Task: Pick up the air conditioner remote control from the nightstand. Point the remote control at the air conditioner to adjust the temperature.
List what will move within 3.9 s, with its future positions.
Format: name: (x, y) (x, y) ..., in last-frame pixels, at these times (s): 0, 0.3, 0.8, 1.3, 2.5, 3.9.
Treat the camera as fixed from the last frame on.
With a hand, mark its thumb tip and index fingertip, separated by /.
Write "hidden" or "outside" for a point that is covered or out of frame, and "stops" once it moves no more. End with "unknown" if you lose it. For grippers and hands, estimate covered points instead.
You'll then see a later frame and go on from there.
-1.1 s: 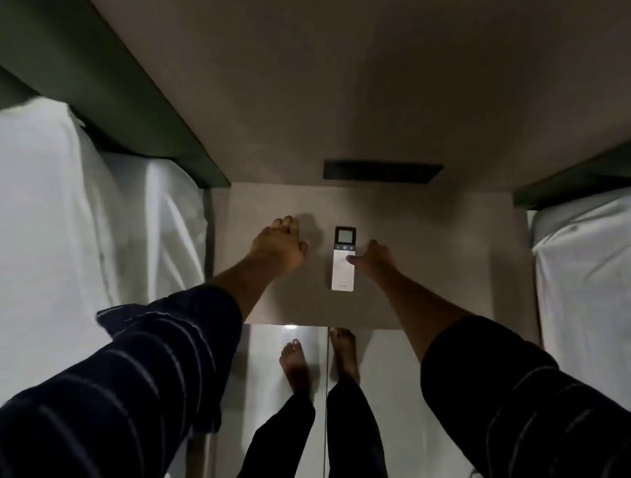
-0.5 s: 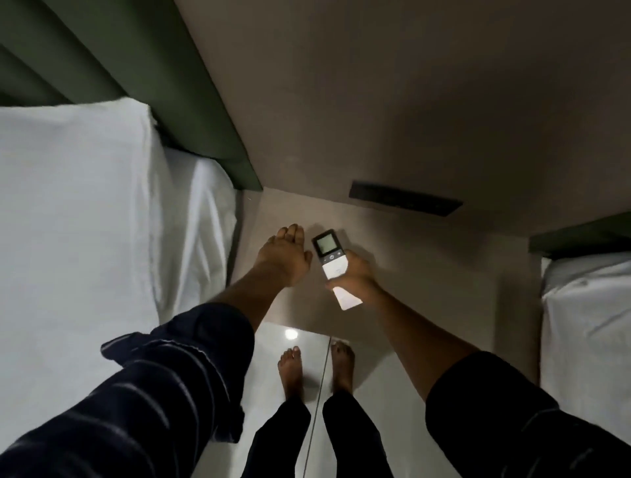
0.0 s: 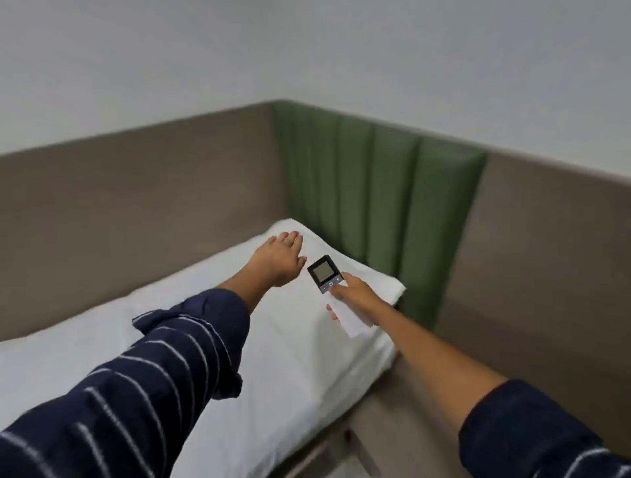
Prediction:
white air conditioner remote control: (337, 294) (64, 263) hidden hidden hidden hidden
left hand: (289, 252)/(284, 227) outside unknown
right hand: (322, 290)/(317, 286) (51, 257)/(50, 262) unknown

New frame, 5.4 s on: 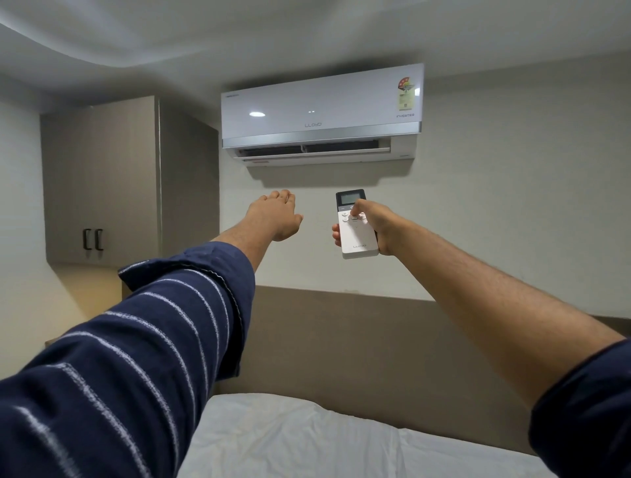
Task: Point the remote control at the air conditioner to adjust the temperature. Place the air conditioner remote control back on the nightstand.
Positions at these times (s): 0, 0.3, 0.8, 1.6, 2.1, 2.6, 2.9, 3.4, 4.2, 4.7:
white air conditioner remote control: (356, 224) (357, 222) (355, 219) (353, 217) (358, 217) (358, 220) (397, 244) outside hidden hidden
left hand: (297, 214)/(288, 191) (297, 213)/(289, 190) (297, 212)/(287, 189) (296, 211)/(287, 187) (299, 212)/(290, 189) (302, 215)/(293, 191) (354, 239)/(345, 214) (569, 346)/(549, 313) outside unknown
right hand: (351, 220)/(340, 225) (352, 220)/(341, 224) (350, 217)/(340, 221) (348, 214)/(337, 218) (352, 215)/(341, 219) (355, 218)/(343, 222) (394, 244)/(385, 244) outside unknown

